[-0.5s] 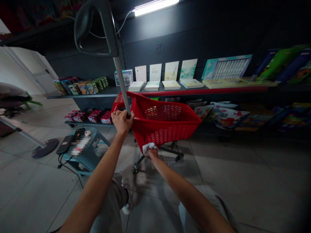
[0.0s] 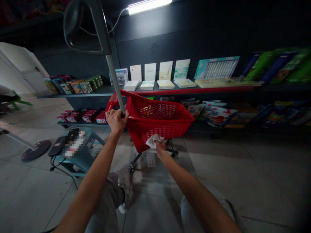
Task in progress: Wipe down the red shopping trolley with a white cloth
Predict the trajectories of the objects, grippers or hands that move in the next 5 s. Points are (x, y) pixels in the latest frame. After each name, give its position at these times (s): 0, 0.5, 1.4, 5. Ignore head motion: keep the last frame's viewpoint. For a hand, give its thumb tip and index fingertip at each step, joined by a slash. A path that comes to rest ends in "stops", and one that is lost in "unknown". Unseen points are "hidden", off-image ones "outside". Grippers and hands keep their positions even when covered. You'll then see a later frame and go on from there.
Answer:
red shopping trolley: (153, 122) (153, 123) (145, 124) (139, 125)
white cloth: (154, 140) (191, 125) (175, 135) hidden
left hand: (126, 112)/(123, 117) (123, 112)/(119, 118) (136, 129)/(118, 123) (146, 141)/(131, 133)
right hand: (155, 140)/(156, 140) (193, 124)/(196, 122) (178, 132)/(179, 132) unknown

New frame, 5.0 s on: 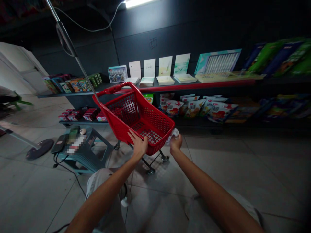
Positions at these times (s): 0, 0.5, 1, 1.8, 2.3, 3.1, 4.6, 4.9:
red shopping trolley: (138, 122) (138, 121) (138, 121) (139, 126) (141, 132) (155, 132) (153, 134) (153, 134)
white cloth: hidden (157, 155) (165, 147) (170, 127) (165, 128) (175, 123) (139, 98) (138, 108)
left hand: (145, 137)/(131, 130) (144, 136)/(131, 129) (145, 137)/(131, 130) (140, 144)/(127, 134) (135, 152)/(129, 137) (135, 151)/(132, 133) (130, 129)/(126, 118) (130, 130)/(127, 120)

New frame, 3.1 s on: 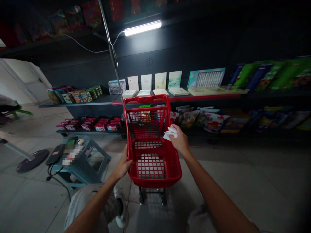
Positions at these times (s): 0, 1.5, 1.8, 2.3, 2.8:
white cloth: (170, 133) (136, 110) (136, 119) (139, 134) (144, 120)
left hand: (132, 162)/(130, 143) (128, 139)/(124, 129) stops
right hand: (171, 135)/(171, 125) (137, 117)/(133, 111) (134, 126)/(131, 122) (140, 138)/(137, 138) (146, 124)/(143, 121)

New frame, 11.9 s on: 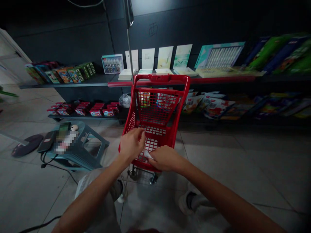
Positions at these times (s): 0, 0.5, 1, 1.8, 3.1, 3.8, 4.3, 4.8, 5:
red shopping trolley: (155, 123) (153, 123) (152, 122) (159, 121) (160, 119) (156, 116) stops
white cloth: (147, 155) (150, 158) (154, 149) (178, 109) (159, 123) stops
left hand: (142, 132)/(143, 130) (147, 156)/(142, 161) (138, 155)/(132, 161) (136, 145)/(136, 146) (80, 130)/(81, 127) (60, 141)/(61, 137) stops
right hand: (148, 158)/(154, 159) (150, 163)/(153, 161) (156, 149)/(156, 146) (181, 109)/(182, 107) (162, 125)/(162, 122) (160, 124)/(161, 122) stops

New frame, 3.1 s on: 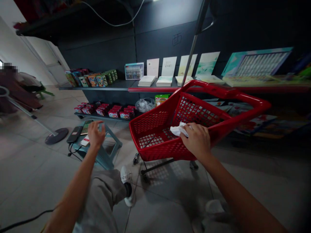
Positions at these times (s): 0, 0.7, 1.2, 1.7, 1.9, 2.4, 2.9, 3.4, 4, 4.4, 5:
red shopping trolley: (180, 126) (176, 122) (175, 121) (175, 121) (175, 121) (175, 122) (176, 122) (176, 124) (181, 123) (180, 124) (176, 121)
white cloth: (179, 130) (177, 130) (177, 130) (177, 130) (177, 130) (177, 130) (178, 130) (177, 129) (184, 125) (220, 126) (154, 142)
left hand: (104, 127)/(104, 125) (85, 135)/(85, 131) (85, 136)/(86, 132) (85, 136)/(86, 131) (85, 135)/(86, 131) (85, 133)/(86, 130) (84, 132)/(84, 129) (128, 131)/(131, 130) (152, 140)/(148, 146) (153, 137)/(149, 144) (152, 137)/(146, 145)
right hand: (182, 133)/(182, 129) (180, 131)/(181, 129) (180, 131)/(181, 129) (180, 131)/(181, 128) (180, 131)/(181, 128) (180, 131)/(181, 129) (181, 131)/(181, 129) (181, 131)/(181, 128) (193, 134)/(184, 128) (211, 130)/(218, 124) (152, 149)/(150, 144)

